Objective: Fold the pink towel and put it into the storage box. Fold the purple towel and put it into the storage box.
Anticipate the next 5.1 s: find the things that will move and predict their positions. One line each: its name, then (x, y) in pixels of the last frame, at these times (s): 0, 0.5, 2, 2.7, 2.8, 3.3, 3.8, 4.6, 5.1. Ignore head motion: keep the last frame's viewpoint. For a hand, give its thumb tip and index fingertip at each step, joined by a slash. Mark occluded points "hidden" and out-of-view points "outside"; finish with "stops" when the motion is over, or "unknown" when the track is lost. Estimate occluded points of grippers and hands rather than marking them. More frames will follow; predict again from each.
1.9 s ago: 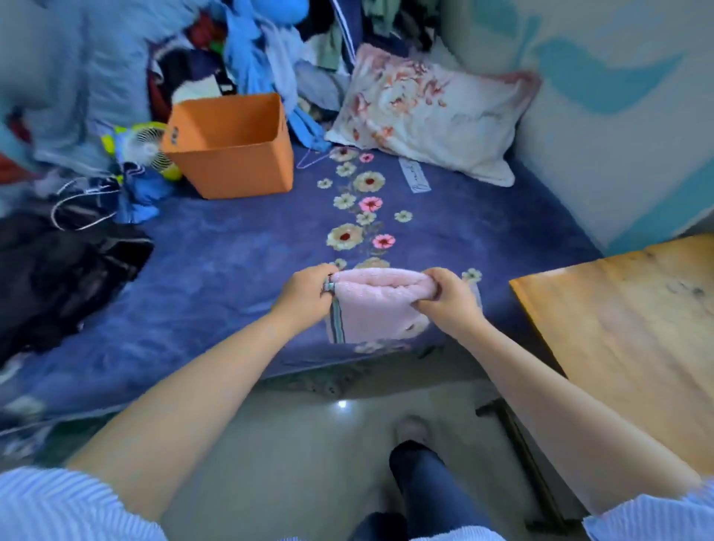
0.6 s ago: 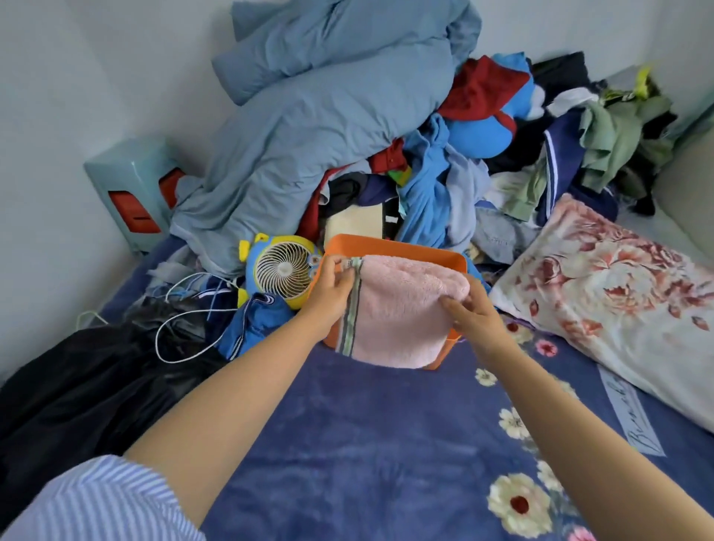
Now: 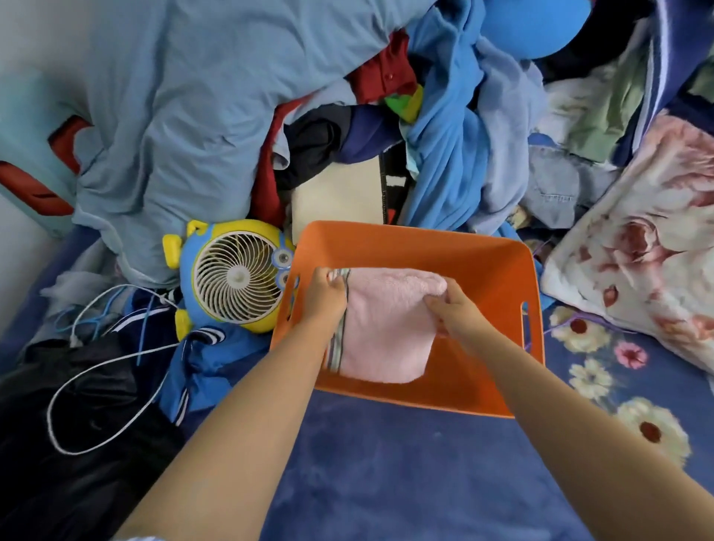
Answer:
pink towel: (383, 322) (364, 330) (365, 325) hidden hidden hidden hidden hidden hidden
left hand: (333, 273)/(330, 269) (330, 292)/(321, 294) (344, 208)/(341, 194) unknown
right hand: (424, 291)/(427, 276) (391, 299)/(392, 304) (421, 219)/(409, 217) unknown

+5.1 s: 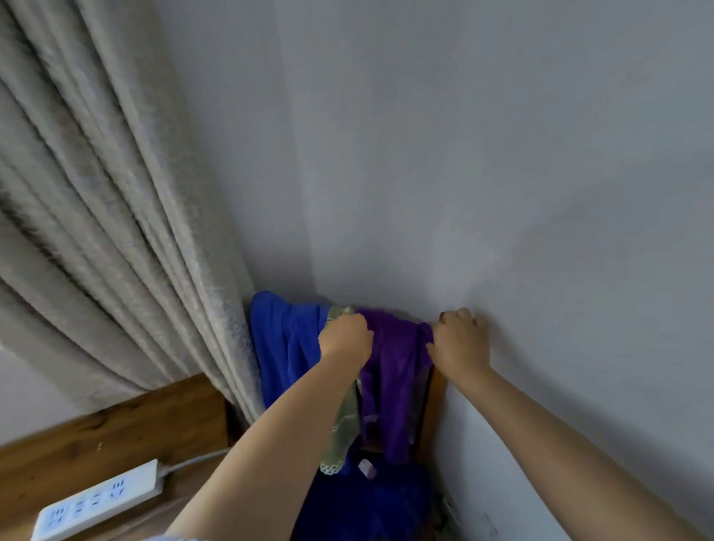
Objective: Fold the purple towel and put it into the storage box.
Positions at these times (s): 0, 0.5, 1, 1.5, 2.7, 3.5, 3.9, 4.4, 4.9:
purple towel: (394, 374) (393, 368) (392, 365) outside outside outside outside outside outside
left hand: (366, 326)/(355, 331) (358, 319)/(357, 324) (339, 289)/(344, 307) outside outside outside outside outside outside
right hand: (434, 352)/(437, 349) (440, 342)/(438, 350) (411, 283)/(409, 282) outside/(10, 493) outside outside outside outside outside

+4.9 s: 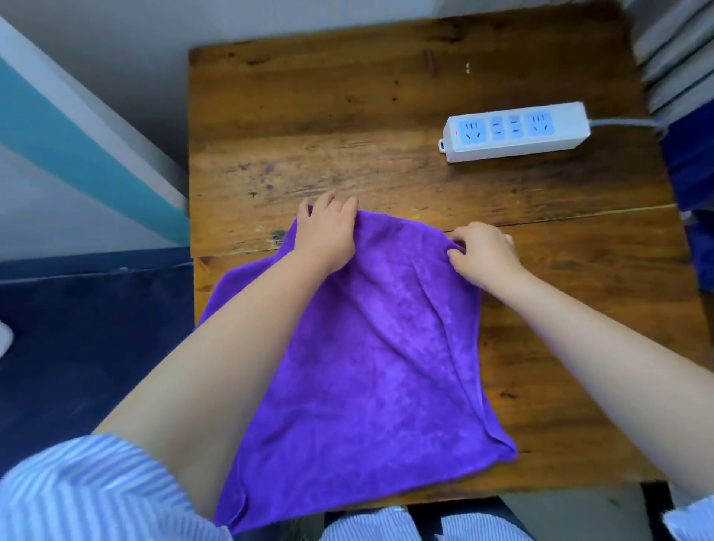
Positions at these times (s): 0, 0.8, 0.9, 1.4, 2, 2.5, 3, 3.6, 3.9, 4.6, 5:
purple towel: (363, 368) (334, 385) (344, 382) (322, 395) (326, 385) (329, 374) (341, 372) (340, 409) (318, 457) hidden (226, 448)
left hand: (341, 224)/(349, 198) (235, 332)/(213, 331) (219, 347)/(203, 346) (167, 332)/(170, 348) (233, 286)/(240, 289) (195, 299)/(186, 312) (199, 300)/(189, 299) (118, 287)/(122, 297) outside/(13, 244) unknown
right hand: (454, 243)/(448, 237) (391, 291)/(391, 298) (395, 275)/(392, 282) (365, 234)/(367, 227) (357, 229)/(355, 230) (386, 204)/(390, 207) (431, 204)/(441, 205) (506, 252)/(528, 267) (575, 287)/(598, 317) unknown

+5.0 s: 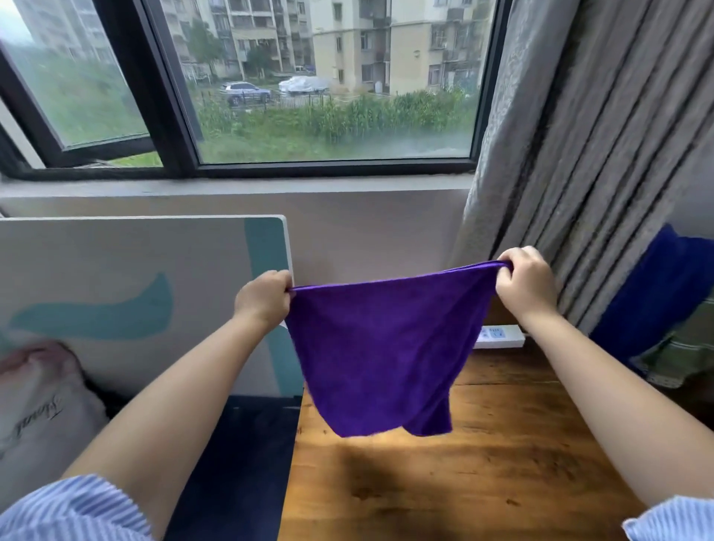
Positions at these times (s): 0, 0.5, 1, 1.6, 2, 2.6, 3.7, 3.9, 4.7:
purple towel: (385, 348) (392, 332) (380, 284) (376, 349) (384, 415) (387, 443) (388, 434) stops
left hand: (286, 285)/(285, 287) (279, 311)/(290, 314) (286, 233)/(292, 229) (298, 374)/(302, 372) (288, 489)/(297, 489) (275, 540)/(285, 534) (345, 377)/(336, 366) (348, 388)/(341, 369) (349, 511)/(337, 498)
right hand: (508, 267)/(501, 262) (491, 273)/(489, 272) (469, 225)/(465, 220) (467, 369)/(466, 369) (489, 495)/(481, 486) (486, 529)/(487, 526) (425, 366)/(432, 355) (431, 377)/(440, 363) (448, 512)/(458, 497)

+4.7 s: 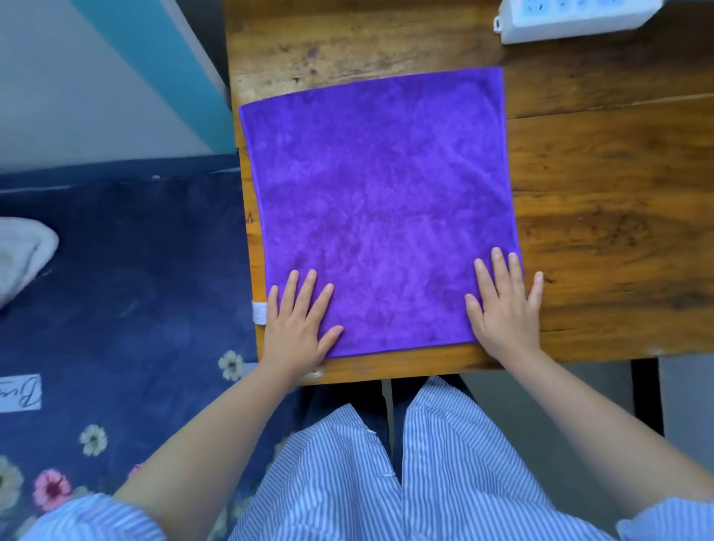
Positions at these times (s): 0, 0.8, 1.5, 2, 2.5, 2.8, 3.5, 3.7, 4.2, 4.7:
purple towel: (385, 214) (390, 228) (394, 256) (397, 282) (392, 274) (396, 278) (396, 278) (396, 278) (396, 278) (419, 286)
left hand: (340, 310)/(322, 288) (271, 114)/(271, 87) (267, 232)/(269, 229) (262, 367)/(280, 361) (283, 370)/(289, 349) (319, 314)/(317, 297) (303, 254)/(283, 225) (306, 254)/(284, 223) (424, 234)/(417, 195) (488, 222)/(500, 226)
right hand: (466, 297)/(476, 273) (451, 97)/(448, 49) (512, 198)/(506, 191) (523, 319)/(514, 313) (516, 341)/(508, 335) (474, 317)/(463, 303) (449, 237)/(454, 194) (509, 222)/(520, 190) (493, 317)/(530, 288) (498, 313)/(504, 302)

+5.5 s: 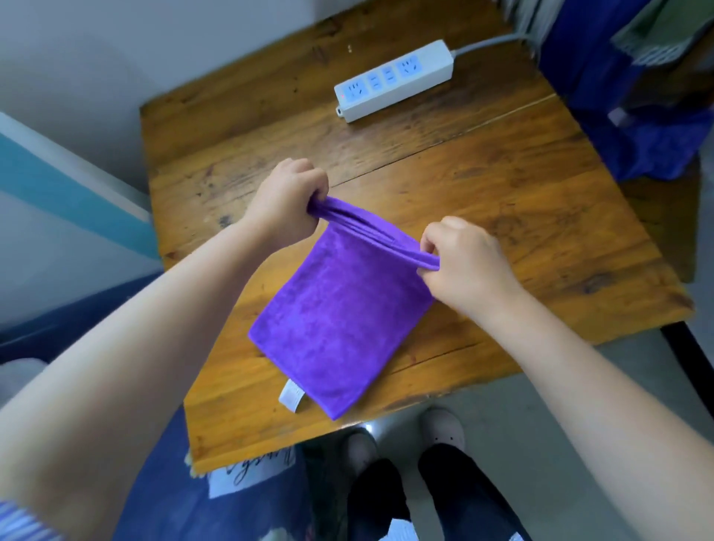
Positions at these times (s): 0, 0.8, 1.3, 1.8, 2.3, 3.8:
purple towel: (348, 303) (337, 322) (328, 321) (328, 321) (323, 318) outside
left hand: (300, 207)/(311, 204) (234, 337)/(250, 331) (314, 360)/(288, 333) (320, 362)/(284, 336) (370, 409)/(334, 376) outside
right hand: (429, 260)/(424, 254) (339, 417)/(337, 413) (316, 290)/(316, 269) (360, 257)/(359, 229) (406, 328)/(384, 329) outside

